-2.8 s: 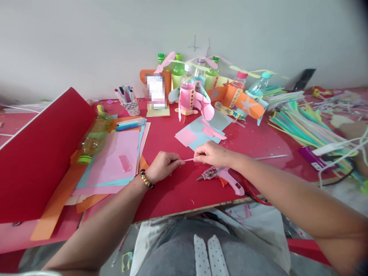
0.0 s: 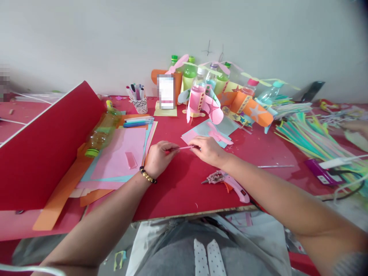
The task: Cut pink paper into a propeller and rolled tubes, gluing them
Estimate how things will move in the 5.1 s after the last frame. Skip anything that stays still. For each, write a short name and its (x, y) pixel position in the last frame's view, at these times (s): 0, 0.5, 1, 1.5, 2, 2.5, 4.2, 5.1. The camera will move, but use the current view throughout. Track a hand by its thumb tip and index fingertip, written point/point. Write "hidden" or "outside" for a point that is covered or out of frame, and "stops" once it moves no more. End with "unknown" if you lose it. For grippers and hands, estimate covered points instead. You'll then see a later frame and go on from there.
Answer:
thin rolled pink paper tube: (185, 148) (184, 150) (183, 153) (185, 157) (183, 157) (185, 159) hidden (183, 160)
pink hot glue gun: (226, 179) (226, 179) (226, 179) (226, 179) (226, 177) (227, 171) (225, 166) (209, 163)
left hand: (179, 150)/(179, 149) (181, 151)/(180, 149) (182, 153)/(182, 155) (178, 158)/(180, 159) (179, 161)/(181, 161) (182, 163)/(183, 161) (221, 174)/(227, 167) (181, 163)/(178, 163)
right hand: (192, 147)/(189, 148) (191, 149)/(189, 152) (185, 153)/(186, 155) (192, 155)/(190, 154) (232, 189)/(241, 188) (229, 185)/(226, 180) (211, 174)/(207, 168) (208, 171)/(207, 167)

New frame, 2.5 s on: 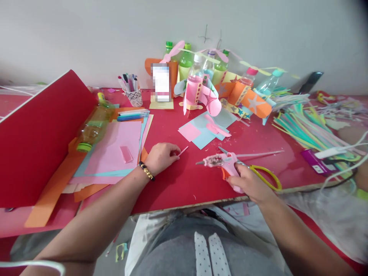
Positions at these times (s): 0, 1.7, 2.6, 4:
pink hot glue gun: (224, 163) (223, 158) (206, 155) (200, 156)
left hand: (179, 157)/(180, 154) (218, 164)/(225, 157) (178, 156)/(175, 156) (172, 155)/(175, 157)
right hand: (227, 177)/(224, 171) (209, 165)/(204, 160) (206, 163)/(205, 159) (201, 164)/(199, 158)

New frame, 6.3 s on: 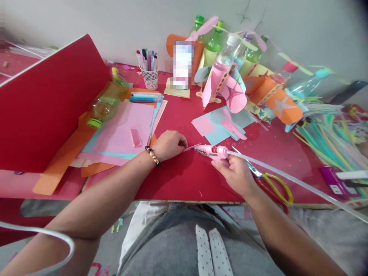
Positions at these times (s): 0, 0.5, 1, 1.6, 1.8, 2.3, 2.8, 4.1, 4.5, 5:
thin rolled pink paper tube: (192, 147) (192, 148) (193, 147) (195, 149) (195, 149) (196, 148) (199, 147) (198, 146) (188, 138) (180, 132)
pink hot glue gun: (214, 153) (209, 156) (230, 151) (236, 157) (235, 157) (235, 158) (235, 159) (238, 156) (243, 149) (252, 150)
left hand: (182, 146)/(186, 149) (181, 147)/(186, 149) (182, 147)/(186, 150) (184, 150)/(186, 151) (185, 150)/(187, 151) (187, 149)/(190, 149) (189, 147)/(198, 147) (187, 148)/(194, 148) (178, 139)/(183, 140) (172, 135)/(171, 138)
right hand: (215, 162)/(213, 155) (209, 165)/(206, 158) (230, 160)/(231, 161) (235, 165)/(236, 165) (235, 165)/(236, 166) (236, 166)/(236, 165) (236, 166)/(235, 164) (237, 165)/(237, 166) (242, 157)/(241, 155) (252, 155)/(249, 155)

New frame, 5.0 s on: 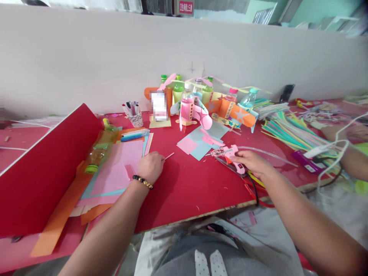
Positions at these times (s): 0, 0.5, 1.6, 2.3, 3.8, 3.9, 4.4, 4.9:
small pink paper square: (187, 145) (187, 145) (183, 150) (175, 158) (178, 165) (178, 165) stops
left hand: (162, 160)/(163, 163) (161, 160)/(162, 161) (169, 155)/(169, 156) (176, 154)/(179, 156) (175, 156)/(177, 153) (176, 156)/(177, 153) (175, 156)/(177, 156) (176, 156)/(177, 158)
right hand: (230, 159)/(229, 160) (231, 162)/(236, 168) (188, 154)/(186, 157) (184, 149)/(182, 143) (181, 154)/(180, 154) (181, 154)/(180, 154) (181, 154)/(179, 154) (179, 157)/(177, 157)

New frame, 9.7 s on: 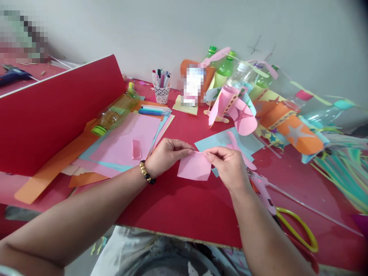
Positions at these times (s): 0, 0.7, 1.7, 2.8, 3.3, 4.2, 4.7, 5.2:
left hand: (194, 152)/(196, 152) (191, 149)/(193, 149) (194, 151)/(191, 154) (196, 159)/(197, 156) (196, 160)/(196, 156) (196, 160)/(194, 160) (196, 160)/(195, 160) (193, 156)/(190, 157)
right hand: (207, 154)/(203, 155) (209, 153)/(206, 154) (208, 153)/(205, 155) (201, 159)/(198, 159) (200, 159)/(198, 158) (199, 159)/(198, 162) (198, 159)/(198, 163) (203, 156)/(202, 161)

